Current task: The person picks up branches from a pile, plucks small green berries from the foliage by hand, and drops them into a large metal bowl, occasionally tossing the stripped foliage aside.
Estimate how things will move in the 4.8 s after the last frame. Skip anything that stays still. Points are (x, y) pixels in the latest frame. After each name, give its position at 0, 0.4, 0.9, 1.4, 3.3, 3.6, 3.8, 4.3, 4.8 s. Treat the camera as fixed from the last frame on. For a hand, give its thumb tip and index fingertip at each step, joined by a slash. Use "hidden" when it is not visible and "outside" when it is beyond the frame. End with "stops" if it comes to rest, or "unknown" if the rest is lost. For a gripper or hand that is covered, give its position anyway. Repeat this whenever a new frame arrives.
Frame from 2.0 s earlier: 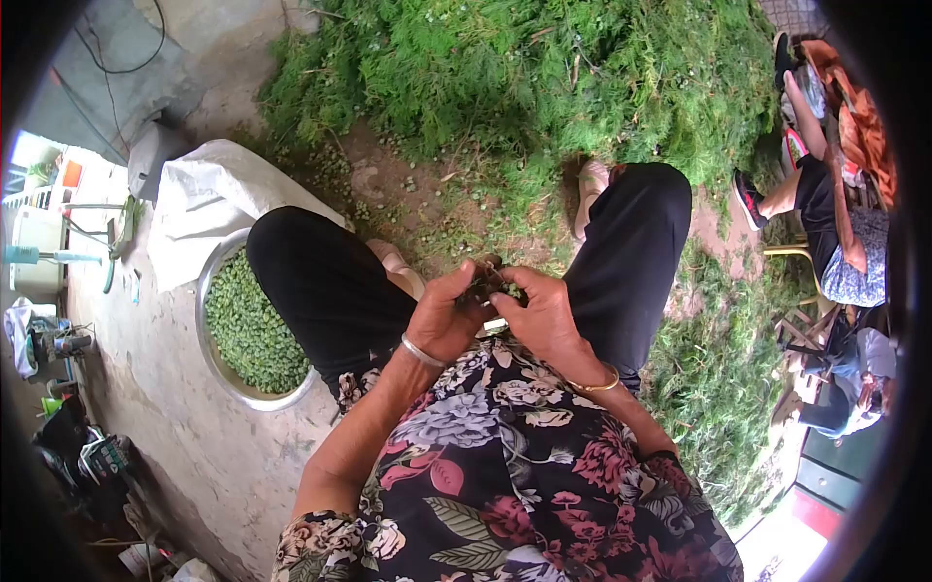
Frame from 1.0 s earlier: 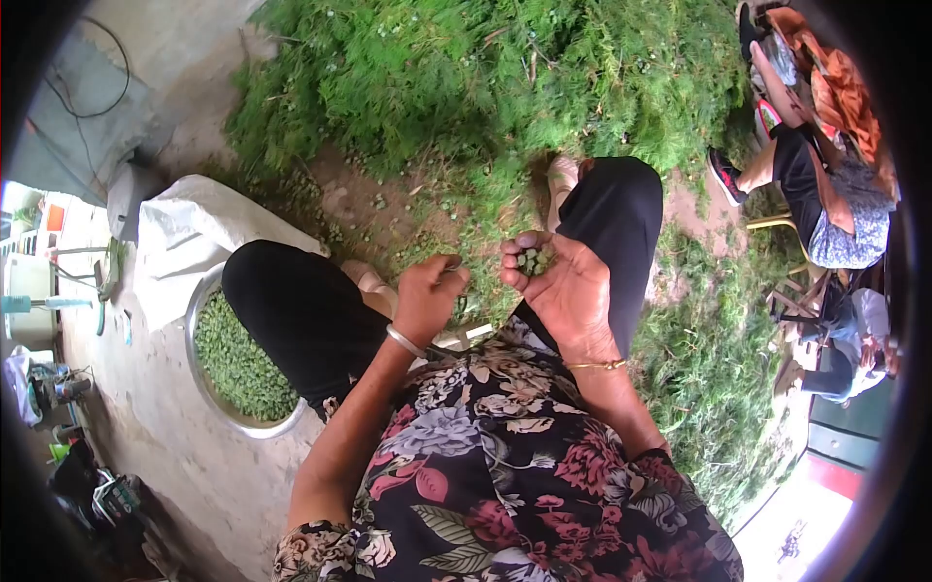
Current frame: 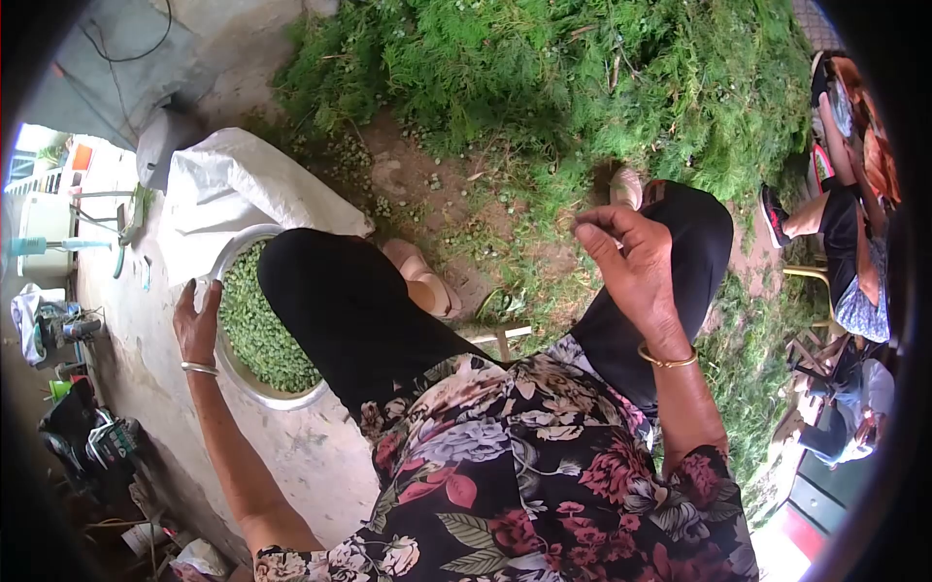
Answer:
clump of foliage scraps with berries: hidden hidden hidden hidden hidden hidden hidden (519, 105) (452, 84)
left hand: (209, 283)/(186, 281) (412, 151)/(404, 150) (496, 277)/(495, 271) (396, 216)/(381, 197) (468, 186)/(469, 181) (462, 157)/(464, 146) (518, 94)/(521, 101) (521, 74)/(534, 73) (424, 57)/(452, 55)
right hand: (581, 230)/(585, 224) (555, 127)/(561, 123) (561, 139)/(557, 118) (553, 147)/(547, 115) (567, 161)/(569, 149) (557, 151)/(560, 139) (595, 90)/(592, 86) (540, 75)/(530, 54) (504, 54)/(499, 40)

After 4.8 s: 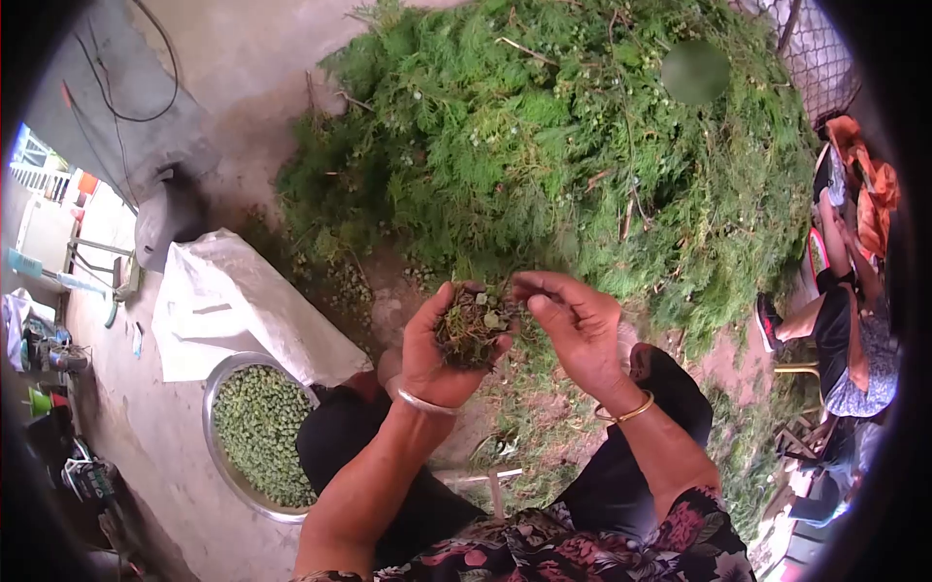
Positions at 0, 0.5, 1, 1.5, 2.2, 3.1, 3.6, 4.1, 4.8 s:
clump of foliage scraps with berries: (470, 327) (495, 333) (496, 334) (512, 339) (528, 349) (517, 352) (510, 358) (506, 353) (516, 358)
small bunch of green berries: hidden hidden (581, 298) hidden hidden hidden (549, 332) (579, 317) hidden
left hand: (441, 286)/(473, 287) (470, 292)/(499, 293) (466, 290)/(500, 292) (482, 294)/(523, 298) (507, 312)/(544, 315) (506, 319)/(527, 313) (511, 326)/(529, 321) (496, 319)/(519, 310) (518, 326)/(529, 313)
right hand: (532, 303)/(527, 278) (536, 337)/(535, 318) (588, 301)/(574, 288) (590, 302)/(574, 298) (567, 320)/(563, 315) (551, 333)/(547, 328) (558, 326)/(550, 323) (587, 306)/(568, 302) (549, 328)/(545, 329)

